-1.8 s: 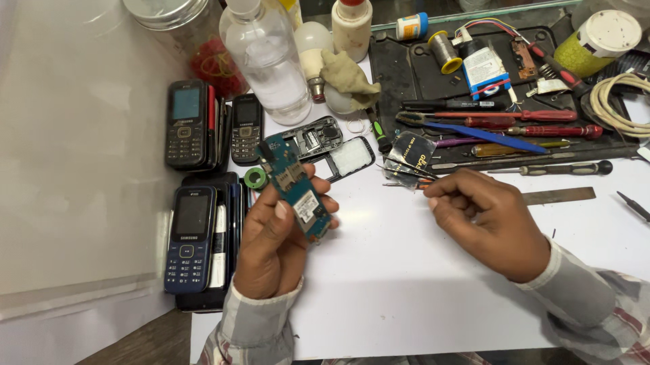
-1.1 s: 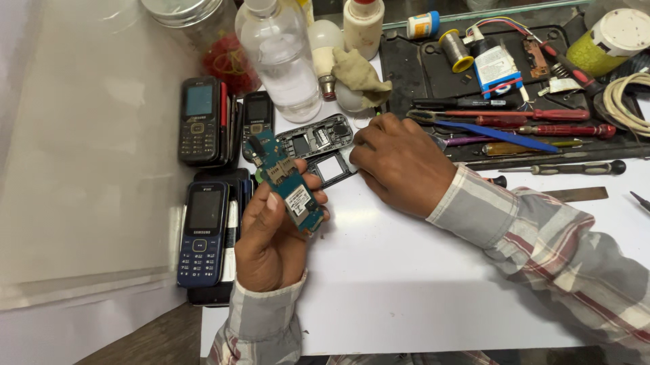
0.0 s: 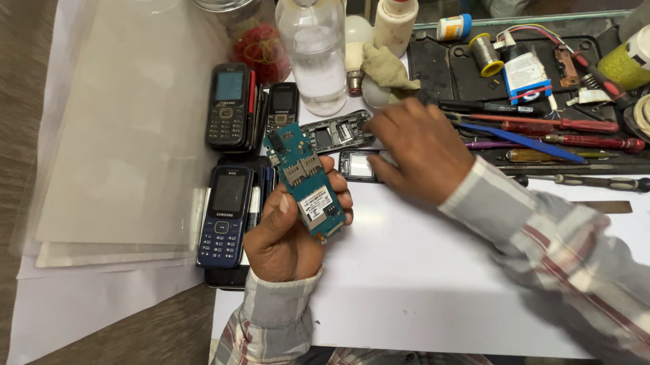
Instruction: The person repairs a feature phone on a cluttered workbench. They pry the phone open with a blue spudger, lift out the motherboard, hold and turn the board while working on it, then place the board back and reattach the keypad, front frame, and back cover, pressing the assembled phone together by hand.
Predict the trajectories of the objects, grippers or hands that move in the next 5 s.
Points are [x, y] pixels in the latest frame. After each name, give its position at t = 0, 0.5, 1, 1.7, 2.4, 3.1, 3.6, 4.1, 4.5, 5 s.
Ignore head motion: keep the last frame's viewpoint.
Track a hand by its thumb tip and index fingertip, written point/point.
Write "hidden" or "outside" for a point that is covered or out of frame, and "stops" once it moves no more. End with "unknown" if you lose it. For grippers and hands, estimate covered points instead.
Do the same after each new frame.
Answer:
teal phone motherboard with screen: [307, 182] [302, 181] [291, 187] [307, 185] [385, 238] [395, 234] [397, 239] [423, 240] [426, 244] [419, 234]
gray phone mid-frame housing: [335, 133] [325, 138] [325, 153] [385, 241] [406, 282] stops
left hand: [283, 198]/[324, 160] [279, 198]/[321, 159] [263, 202]/[313, 164] [286, 201]/[321, 164] [381, 270]/[398, 217] [387, 263]/[394, 195] [382, 262]/[385, 201] [401, 264]/[400, 206] [407, 276]/[402, 220] [402, 250]/[397, 216]
right hand: [372, 164]/[370, 131] [330, 158]/[323, 122] [345, 166]/[314, 136] [413, 290]/[383, 276] [410, 296]/[423, 228] [419, 284]/[430, 232] [418, 286]/[438, 231] [446, 274]/[461, 220] [456, 279]/[466, 216] [460, 255]/[443, 238]

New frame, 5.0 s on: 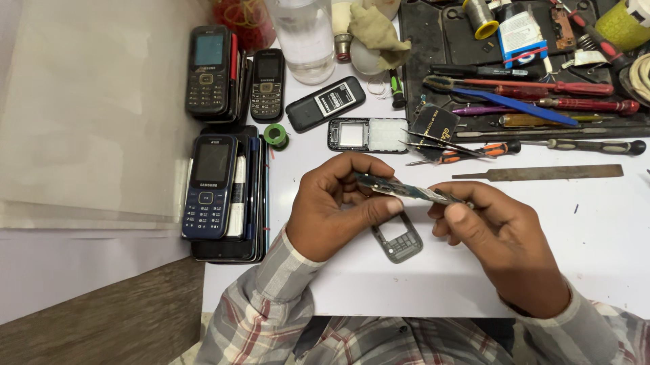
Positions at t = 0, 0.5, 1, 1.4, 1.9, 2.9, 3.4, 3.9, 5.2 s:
teal phone motherboard with screen: [411, 192] [405, 176] [425, 177] [438, 178] [429, 200] [407, 218] [401, 218] [418, 202] [456, 196]
gray phone mid-frame housing: [390, 225] [390, 225] [390, 225] [390, 214] [399, 215] [395, 223] [392, 220] stops
left hand: [394, 206]/[389, 174] [386, 185]/[386, 169] [387, 211]/[379, 173] [379, 236]/[359, 164] [378, 239]/[353, 175] [365, 236]/[365, 181] [366, 236]/[364, 187] stops
right hand: [453, 212]/[436, 198] [431, 222]/[457, 168] [433, 219]/[458, 175] [446, 220]/[469, 184] [445, 239]/[460, 204] [431, 250]/[436, 217] [424, 250]/[429, 217] [436, 238]/[444, 207] [501, 212]/[460, 220]

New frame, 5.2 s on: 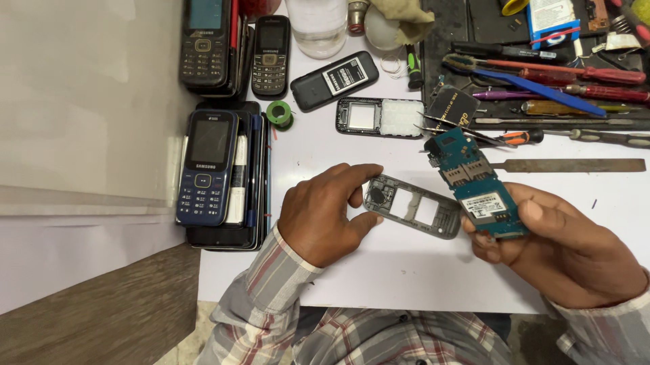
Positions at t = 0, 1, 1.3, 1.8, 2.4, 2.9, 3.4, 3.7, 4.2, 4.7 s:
teal phone motherboard with screen: [473, 185] [415, 206] [414, 205] [415, 205] [415, 205] [414, 204] [415, 206] [414, 205] [416, 210] [419, 213]
right hand: [524, 203]/[475, 210] [438, 241]/[440, 203] [439, 240]/[438, 203] [439, 240]/[439, 203] [438, 240]/[437, 204] [440, 240]/[434, 207] [436, 250]/[418, 223] [434, 250]/[417, 223] [434, 259]/[420, 227] [442, 259]/[438, 220]

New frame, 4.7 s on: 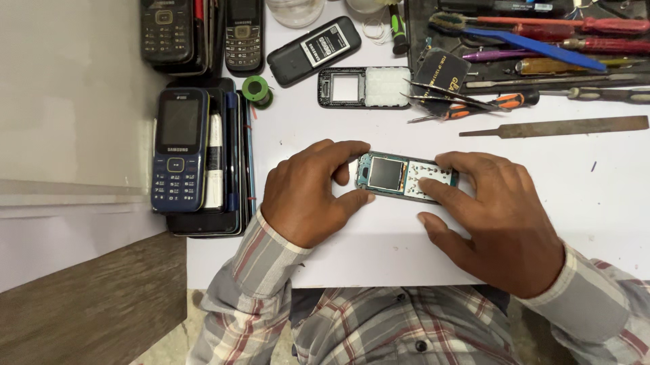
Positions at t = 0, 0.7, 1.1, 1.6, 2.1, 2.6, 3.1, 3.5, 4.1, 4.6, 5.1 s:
teal phone motherboard with screen: [405, 177] [417, 182] [425, 146] [419, 134] [409, 143] [410, 143] [420, 151] [415, 160] [402, 175] [402, 189] [404, 177]
gray phone mid-frame housing: [405, 178] [417, 183] [423, 146] [418, 133] [408, 142] [409, 142] [420, 150] [415, 160] [402, 175] [402, 189] [404, 177]
left hand: [367, 200]/[364, 151] [376, 206]/[375, 152] [416, 175]/[415, 153] [407, 159]/[409, 133] [401, 168]/[403, 150] [401, 168]/[402, 148] [409, 178]/[412, 155] [386, 154]/[391, 135] [376, 143]/[381, 135] [383, 155]/[386, 145] [382, 155]/[386, 144]
right hand: [430, 222]/[424, 184] [436, 215]/[446, 150] [429, 195]/[463, 126] [451, 172]/[432, 164] [434, 181]/[428, 179] [443, 166]/[423, 172] [437, 173]/[425, 174] [432, 183]/[421, 179] [422, 198]/[416, 192] [424, 203]/[416, 199] [428, 192]/[415, 185]

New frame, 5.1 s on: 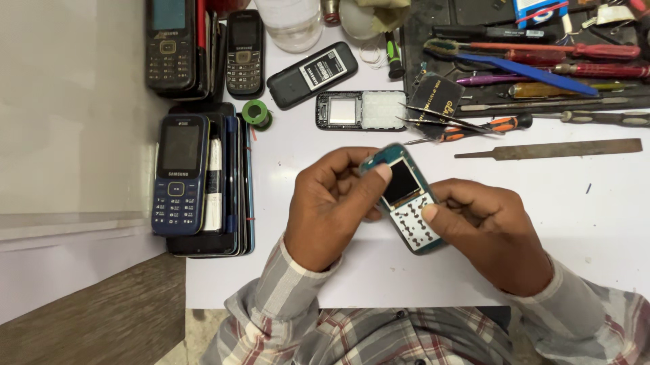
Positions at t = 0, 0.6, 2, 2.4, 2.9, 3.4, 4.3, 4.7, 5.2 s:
teal phone motherboard with screen: [405, 199] [351, 196] [329, 191] [307, 193] [291, 188] [299, 184] [331, 178] [328, 174] [334, 172]
gray phone mid-frame housing: [405, 199] [351, 196] [329, 191] [307, 193] [291, 188] [299, 184] [331, 178] [328, 174] [333, 172]
black phone front frame with white keypad: [361, 111] [361, 111] [348, 117] [358, 106] [372, 190] [390, 199] [434, 172] [452, 163] [459, 158]
left hand: [382, 178]/[387, 166] [342, 200]/[347, 179] [330, 207]/[329, 167] [322, 201]/[314, 171] [329, 198]/[300, 168] [338, 194]/[314, 164] [300, 162]/[335, 147] [290, 162]/[334, 146] [296, 166]/[330, 133]
right hand: [430, 214]/[416, 206] [413, 201]/[409, 171] [358, 140]/[345, 89] [368, 146]/[371, 81] [382, 222]/[393, 160] [443, 185]/[398, 205] [487, 177]/[424, 185] [506, 170]/[437, 173] [513, 164]/[438, 163]

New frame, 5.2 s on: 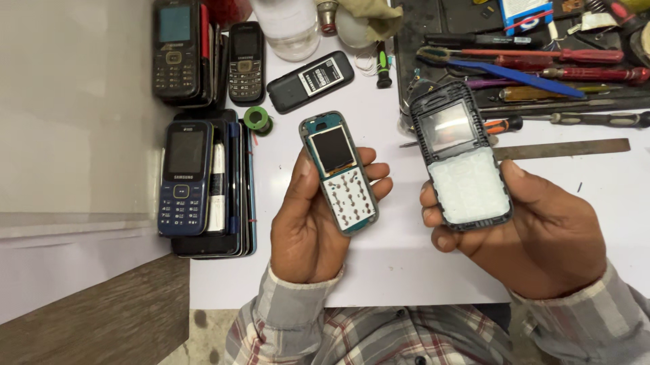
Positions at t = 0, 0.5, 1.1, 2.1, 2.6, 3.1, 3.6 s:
teal phone motherboard with screen: [339, 173] [348, 174] [360, 182] [370, 183] [375, 182] hidden hidden
gray phone mid-frame housing: [338, 173] [346, 175] [356, 183] [367, 183] [373, 183] stops
black phone front frame with white keypad: [461, 157] [443, 159] [421, 172] [413, 174] [400, 177] [390, 182] [386, 181]
left hand: [302, 167]/[334, 135] [326, 176]/[344, 141] [353, 189]/[354, 147] [372, 194]/[359, 150] [384, 200]/[366, 150] stops
right hand: [514, 162]/[440, 162] [471, 185]/[428, 163] [435, 207]/[407, 167] [426, 210]/[404, 170] [411, 216]/[394, 175] [403, 222]/[387, 181] [401, 223]/[388, 181]

